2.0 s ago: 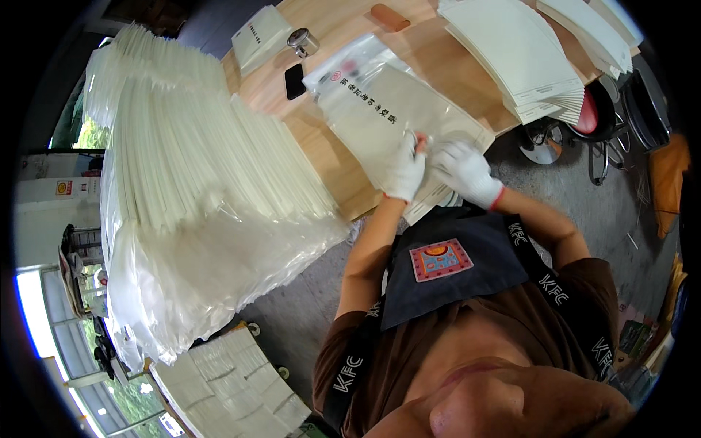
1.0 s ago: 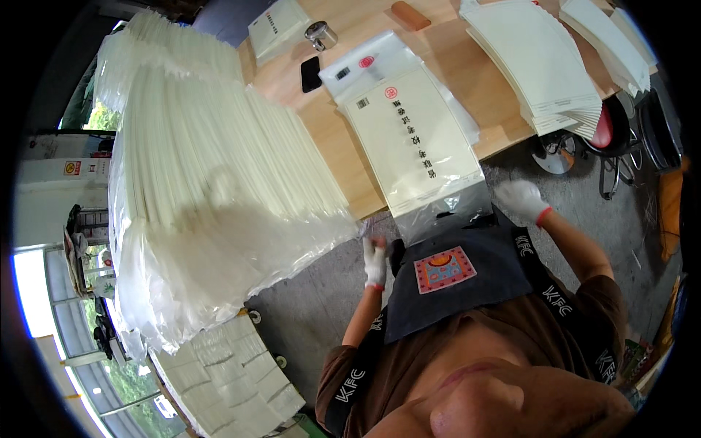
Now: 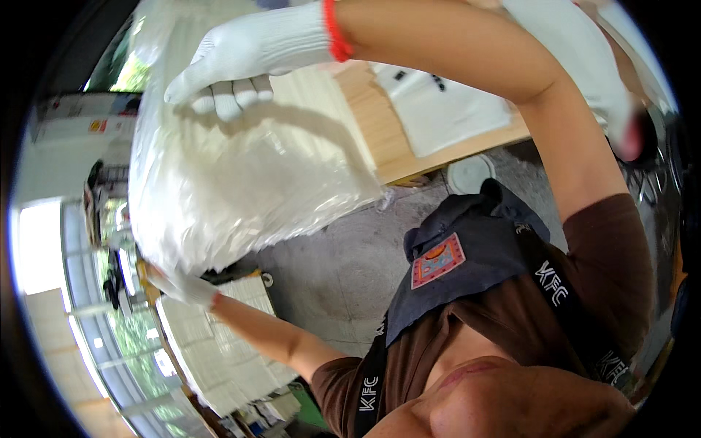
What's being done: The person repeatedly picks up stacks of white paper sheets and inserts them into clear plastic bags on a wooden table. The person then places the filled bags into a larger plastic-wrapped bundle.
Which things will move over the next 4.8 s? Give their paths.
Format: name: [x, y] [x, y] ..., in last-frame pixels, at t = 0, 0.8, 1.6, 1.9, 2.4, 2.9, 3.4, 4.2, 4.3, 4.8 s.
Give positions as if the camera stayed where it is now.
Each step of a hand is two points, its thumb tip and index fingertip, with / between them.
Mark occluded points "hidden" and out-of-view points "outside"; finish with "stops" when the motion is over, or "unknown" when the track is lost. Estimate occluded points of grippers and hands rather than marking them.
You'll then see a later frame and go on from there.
clear printed plastic bag: [444, 101] [447, 83] [512, 80] [491, 52] [516, 76] [533, 83] [535, 87] [504, 53] [490, 58] [447, 91]
white paper sheets: [566, 53] [566, 53] [566, 53] [566, 53] [571, 53] [562, 77] [542, 88] [492, 136] [478, 125] [450, 132]
left hand: [163, 272]/[158, 268] [445, 114]/[440, 119] [511, 148]/[516, 139] [470, 99]/[468, 96] [523, 104]/[525, 99] [522, 90]/[530, 95] [525, 163]/[515, 111] [469, 177]/[480, 172] [484, 145]/[496, 139] [464, 164]/[467, 155]
right hand: [188, 99]/[222, 109] [486, 136]/[482, 147] [445, 112]/[445, 106] [532, 114]/[528, 100] [560, 109]/[560, 96] [543, 123]/[547, 114] [528, 125]/[528, 117] [497, 133]/[491, 130] [480, 130]/[478, 122] [493, 132]/[495, 108]

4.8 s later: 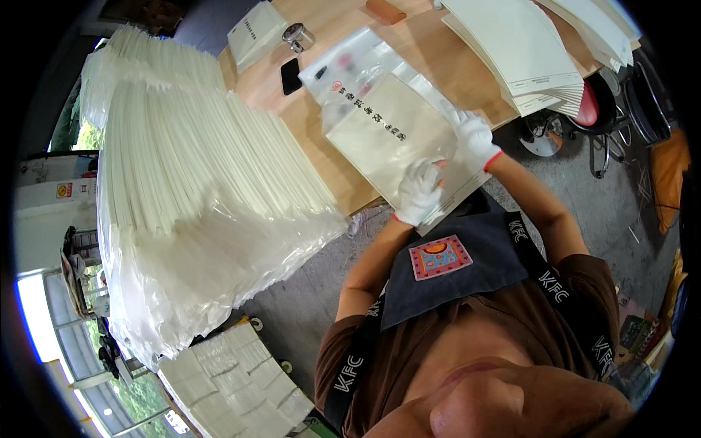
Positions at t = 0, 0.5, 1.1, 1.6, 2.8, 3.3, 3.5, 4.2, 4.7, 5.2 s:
clear printed plastic bag: [386, 129] [406, 160] [397, 138] [205, 187] hidden hidden hidden hidden hidden hidden
white paper sheets: [407, 148] [401, 154] [390, 125] [174, 158] hidden hidden hidden hidden hidden hidden
clear printed plastic bag: hidden hidden hidden [390, 109] [405, 107] [409, 103] [397, 112] [412, 98] [352, 93] [418, 86]
white paper sheets: [517, 44] [517, 44] [517, 44] [517, 44] [517, 44] [517, 44] [517, 44] [517, 44] [525, 36] [511, 93]
left hand: [427, 176]/[429, 166] [400, 241]/[394, 242] [373, 201]/[377, 202] [166, 311]/[138, 309] [419, 142]/[413, 137] [408, 126]/[401, 130] [381, 102]/[375, 97] [447, 122]/[452, 113] [400, 110]/[394, 99] [449, 103]/[454, 101]
right hand: [453, 137]/[451, 113] [487, 207]/[495, 202] [471, 148]/[469, 154] [334, 99]/[322, 94] [481, 142]/[477, 153] [427, 132]/[426, 143] [405, 116]/[408, 124] [376, 128]/[375, 120] [521, 95]/[517, 77] [536, 113]/[530, 104]

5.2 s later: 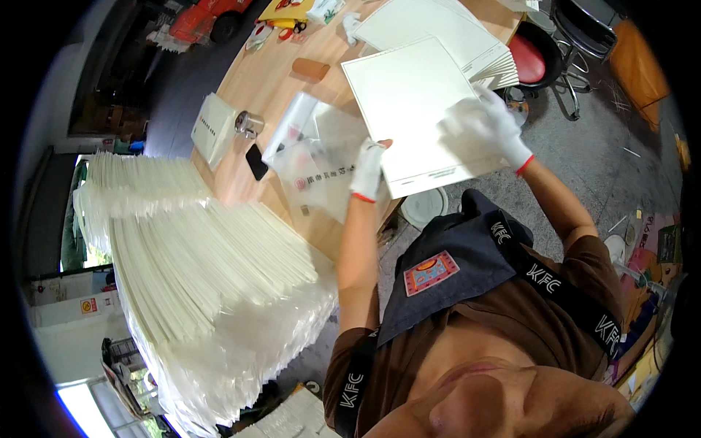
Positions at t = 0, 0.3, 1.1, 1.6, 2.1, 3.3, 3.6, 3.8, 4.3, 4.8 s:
clear printed plastic bag: [320, 175] [348, 181] [298, 230] [261, 272] [255, 253] [319, 215] [339, 205] [308, 222] [138, 342] hidden
white paper sheets: [425, 115] [418, 110] [366, 189] [273, 265] [316, 237] [310, 211] [329, 200] [295, 218] [114, 331] hidden
left hand: [386, 143]/[391, 138] [448, 175]/[416, 138] [312, 208]/[304, 194] [277, 240]/[267, 223] [385, 199]/[384, 185] [374, 269]/[369, 272] [369, 260]/[373, 259] [341, 230]/[342, 231] outside/[134, 437] [356, 299]/[350, 294]
right hand: [466, 112]/[460, 103] [432, 142]/[436, 130] [445, 169]/[444, 161] [403, 180]/[400, 173] [377, 177]/[372, 169] [446, 198]/[452, 196] [424, 173]/[430, 173] [406, 189]/[402, 195] [133, 280]/[158, 286] [269, 118]/[292, 132]

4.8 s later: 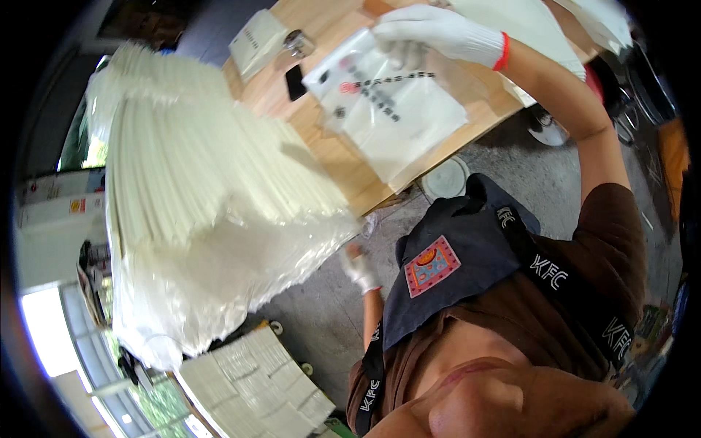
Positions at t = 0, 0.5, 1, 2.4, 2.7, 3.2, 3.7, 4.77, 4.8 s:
clear printed plastic bag: [394, 83] [407, 75] [424, 73] [415, 113] [412, 122] [395, 112] [438, 120] [388, 111] [386, 116]
white paper sheets: [520, 27] [520, 27] [520, 27] [520, 27] [517, 28] [506, 66] [508, 68] [422, 121] [421, 123]
left hand: [356, 249]/[351, 242] [475, 88]/[461, 81] [468, 112]/[459, 105] [458, 143]/[465, 131] [416, 111]/[419, 104] [467, 87]/[469, 83] [503, 145]/[487, 108] [462, 140]/[462, 130] [450, 140]/[448, 130]
right hand: [362, 22]/[380, 46] [536, 119]/[531, 134] [486, 112]/[482, 125] [439, 135]/[430, 123] [518, 84]/[515, 68] [491, 134]/[494, 119] [507, 106]/[504, 103] [435, 146]/[432, 125] [441, 154]/[437, 132]

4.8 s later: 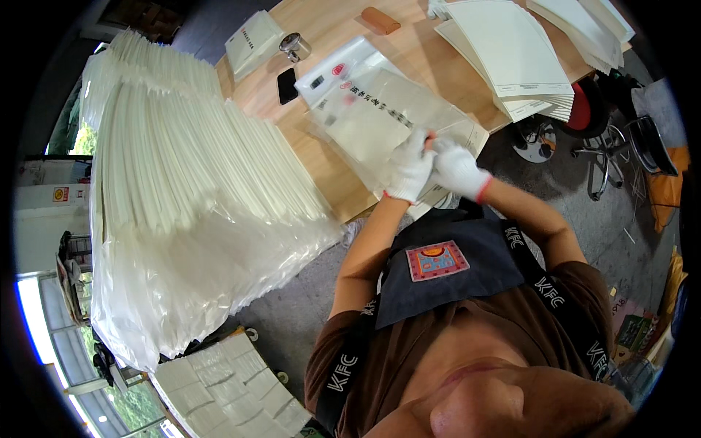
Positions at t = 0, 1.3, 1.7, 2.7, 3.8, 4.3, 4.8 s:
clear printed plastic bag: [378, 120] [386, 136] [197, 189] hidden hidden hidden hidden
white paper sheets: [407, 134] [381, 126] [178, 157] hidden hidden hidden hidden
left hand: [436, 150]/[434, 141] [382, 184]/[379, 183] [152, 339]/[136, 312] [412, 157]/[405, 153] [397, 149]/[396, 152] [403, 148]/[400, 154] [408, 151]/[406, 152]
right hand: [426, 165]/[423, 143] [452, 153]/[452, 153] [338, 115]/[311, 97] [452, 154]/[452, 168] [413, 144]/[412, 150] [420, 136]/[417, 140] [420, 142]/[421, 148]

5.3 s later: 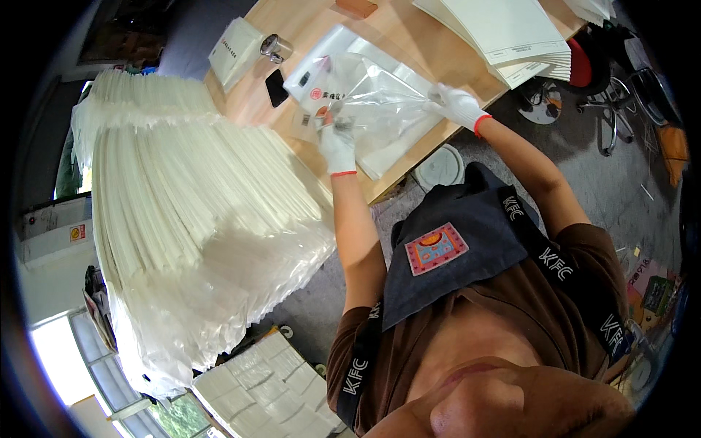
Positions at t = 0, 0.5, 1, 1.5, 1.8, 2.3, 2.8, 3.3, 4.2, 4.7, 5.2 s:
clear printed plastic bag: [370, 107] [367, 106] [357, 73] [361, 76] [381, 96] [337, 98] [350, 104] [366, 115] [385, 132] [161, 294] [110, 281]
white paper sheets: [509, 27] [509, 27] [511, 8] [495, 64] [486, 59] [415, 107] [378, 98] [381, 141] [372, 123] [138, 248] hidden
left hand: [329, 112]/[329, 109] [445, 129]/[446, 118] [423, 87]/[423, 78] [433, 89]/[436, 77] [474, 133]/[458, 91] [355, 89]/[358, 69] [424, 123]/[434, 105] [382, 180]/[378, 181] [377, 194]/[381, 197] [134, 374]/[120, 360] [227, 336]/[222, 327]
right hand: [429, 101]/[434, 96] [396, 128]/[388, 121] [498, 65]/[494, 52] [522, 87]/[519, 75] [479, 93]/[478, 85] [473, 116]/[477, 111] [400, 120]/[399, 109] [454, 119]/[453, 110] [453, 134]/[455, 141] [240, 105]/[239, 117] [137, 137]/[179, 151]

